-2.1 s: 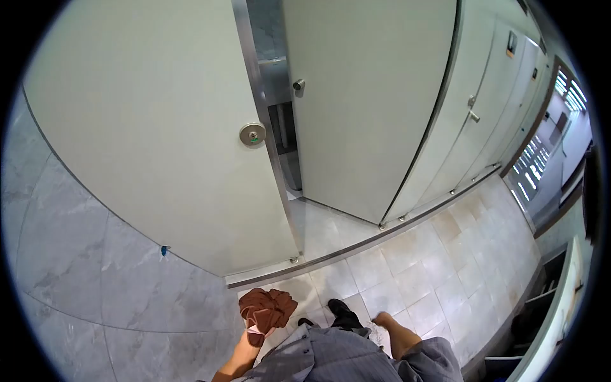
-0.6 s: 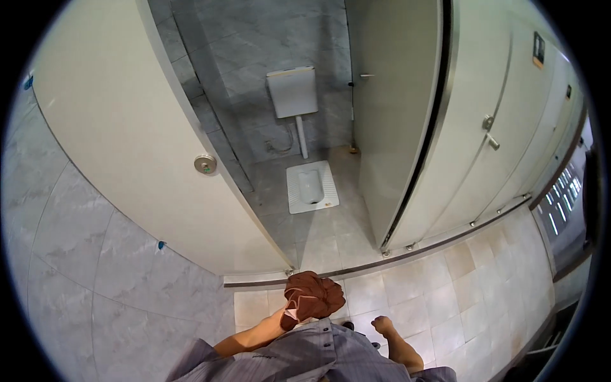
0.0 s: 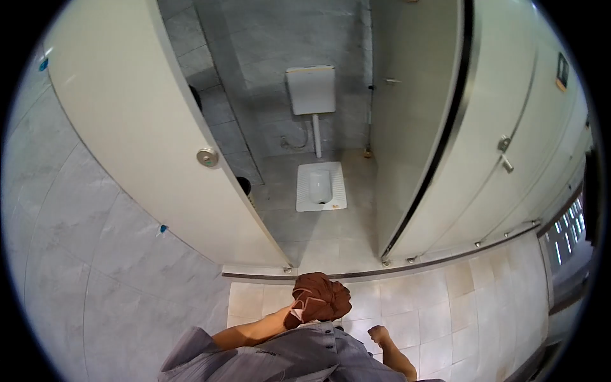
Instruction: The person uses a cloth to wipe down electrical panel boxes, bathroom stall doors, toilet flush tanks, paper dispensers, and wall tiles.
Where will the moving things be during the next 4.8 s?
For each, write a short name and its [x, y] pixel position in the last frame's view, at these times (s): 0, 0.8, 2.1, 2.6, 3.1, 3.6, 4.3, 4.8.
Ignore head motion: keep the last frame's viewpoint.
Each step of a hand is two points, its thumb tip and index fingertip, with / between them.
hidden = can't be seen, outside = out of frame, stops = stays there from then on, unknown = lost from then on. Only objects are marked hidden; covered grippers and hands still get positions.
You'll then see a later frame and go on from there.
brown cloth: [320, 299] [335, 256] [519, 324] [565, 299] [566, 268] [575, 262] hidden hidden
left hand: [341, 310]/[333, 308] [355, 268]/[348, 266] [522, 319]/[525, 321] unknown
right hand: [365, 334]/[369, 334] [368, 361]/[371, 362] outside [499, 374]/[494, 377] [544, 327]/[541, 330] unknown

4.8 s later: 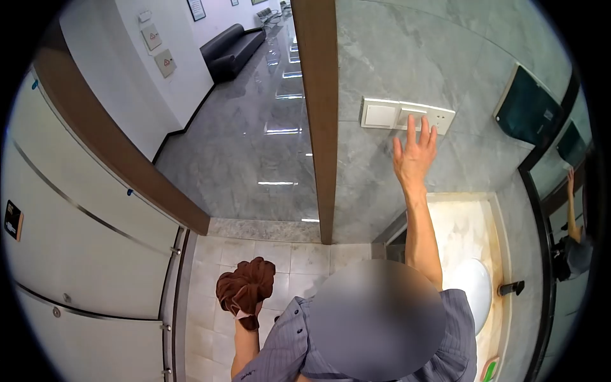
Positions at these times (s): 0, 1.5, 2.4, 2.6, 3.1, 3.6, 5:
brown cloth: [245, 286] [254, 302] outside outside outside outside hidden
left hand: [252, 279]/[251, 274] [250, 288]/[253, 285] [196, 374]/[196, 372] outside outside unknown
right hand: [397, 139]/[410, 117] [333, 155]/[337, 133] outside outside outside outside unknown

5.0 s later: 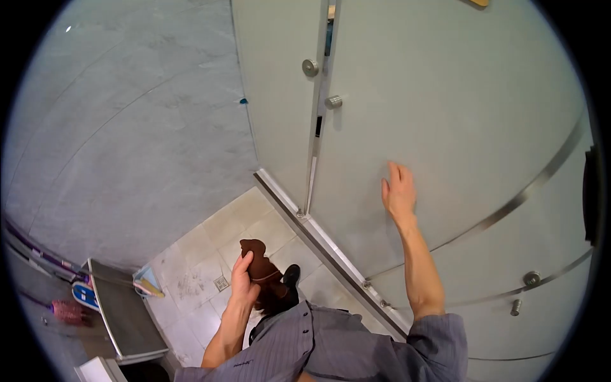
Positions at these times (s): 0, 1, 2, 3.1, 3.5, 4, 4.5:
brown cloth: [264, 277] [352, 174] [401, 109] [462, 114] [445, 94] [448, 95] [441, 95]
pale stall door with metal knob: [434, 129] [464, 132] [464, 132] hidden hidden hidden hidden
left hand: [249, 253]/[254, 247] [355, 165]/[358, 159] [398, 109]/[403, 110] [412, 101]/[411, 101] [418, 93]/[417, 93] [418, 98]/[416, 100] [413, 100]/[411, 101]
right hand: [387, 181]/[392, 163] [353, 185]/[346, 189] [395, 108]/[395, 107] [459, 111]/[462, 110] [433, 86]/[432, 86] [443, 96]/[444, 93] [427, 92]/[426, 92]

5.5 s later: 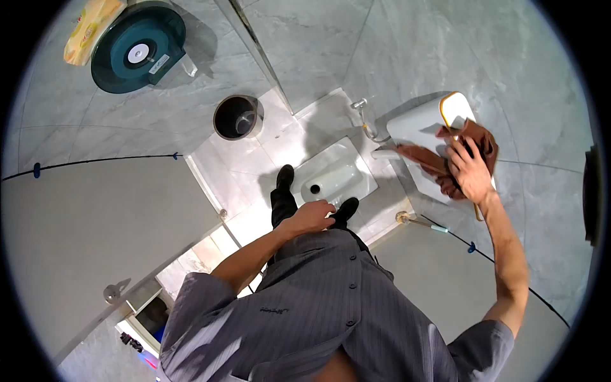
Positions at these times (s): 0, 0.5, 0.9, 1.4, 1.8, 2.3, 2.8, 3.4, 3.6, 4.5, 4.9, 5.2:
brown cloth: [461, 160] [450, 151] [353, 171] [140, 139] [142, 29] [132, 22] [90, 68] [129, 17] [95, 26] [113, 34] [157, 10] [156, 44]
yellow tissue pack: [92, 29] [92, 29] [92, 29] [92, 29] [92, 29] [70, 40] [40, 112] [59, 119] [57, 128] [58, 94] [82, 46] [83, 44]
left hand: [331, 222]/[333, 214] [312, 241]/[309, 233] [272, 194]/[276, 190] [142, 128]/[148, 117] [74, 59]/[59, 52] [58, 61]/[58, 63] [36, 137]/[38, 132] [52, 139]/[55, 132] [53, 148]/[56, 141] [53, 116]/[56, 109] [73, 64]/[77, 62] [74, 57]/[79, 54]
right hand: [455, 173]/[452, 161] [444, 156]/[439, 142] [321, 171]/[320, 162] [186, 130]/[181, 122] [160, 11]/[151, 15] [126, 5]/[125, 5] [92, 87]/[95, 82] [134, 10]/outside [90, 37]/[101, 21] [119, 14]/[118, 10] [155, 33]/[179, 18] [124, 89]/[136, 65]

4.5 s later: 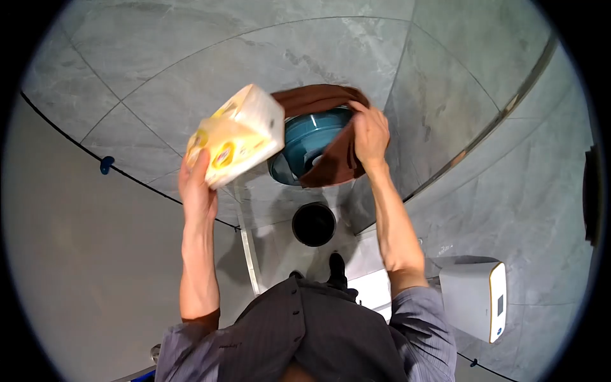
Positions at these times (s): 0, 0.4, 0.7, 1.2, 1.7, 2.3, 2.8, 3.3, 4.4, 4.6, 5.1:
brown cloth: [334, 129] [362, 128] [349, 164] [324, 189] [291, 199] [249, 207] [254, 210] [299, 232] [364, 216] [363, 229] [367, 239]
yellow tissue pack: [237, 136] [297, 105] [300, 103] [301, 104] [302, 105] [305, 108] [288, 111] stops
left hand: [204, 151]/[201, 137] [268, 112]/[261, 107] [274, 104]/[269, 101] [274, 105]/[274, 110] [274, 105]/[277, 114] [279, 114]/[263, 114] [254, 223]/[275, 224] [295, 226]/[305, 224] [350, 205]/[349, 213] [326, 240]/[325, 247] [306, 308]/[310, 314]
right hand: [358, 117]/[353, 106] [356, 155]/[375, 153] [288, 180]/[318, 168] [337, 149]/[352, 132] [335, 178]/[318, 165] [294, 172]/[259, 169] [250, 180]/[231, 175] [303, 245]/[303, 215] [371, 226]/[364, 217] [371, 243]/[365, 232] [374, 245]/[368, 244]

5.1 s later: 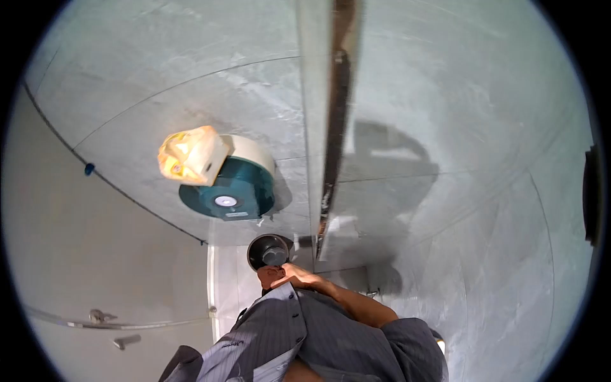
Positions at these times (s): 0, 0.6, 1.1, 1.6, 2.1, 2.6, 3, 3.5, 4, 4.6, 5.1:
brown cloth: [271, 277] [234, 283] [141, 252] [51, 251] hidden hidden [27, 159] [35, 229] [37, 313] hidden hidden
left hand: [228, 323]/[230, 330] [150, 348]/[149, 352] [103, 341]/[99, 345] [98, 339]/[96, 344] [98, 336]/[94, 342] [98, 336]/[97, 343] [97, 339]/[96, 345] [97, 336]/[97, 342] [97, 336]/[97, 342] [93, 351]/[95, 354] [108, 378]/[109, 379]
right hand: [272, 284]/[275, 282] [232, 272]/[228, 271] [137, 225]/[132, 229] [62, 284]/[47, 277] unknown

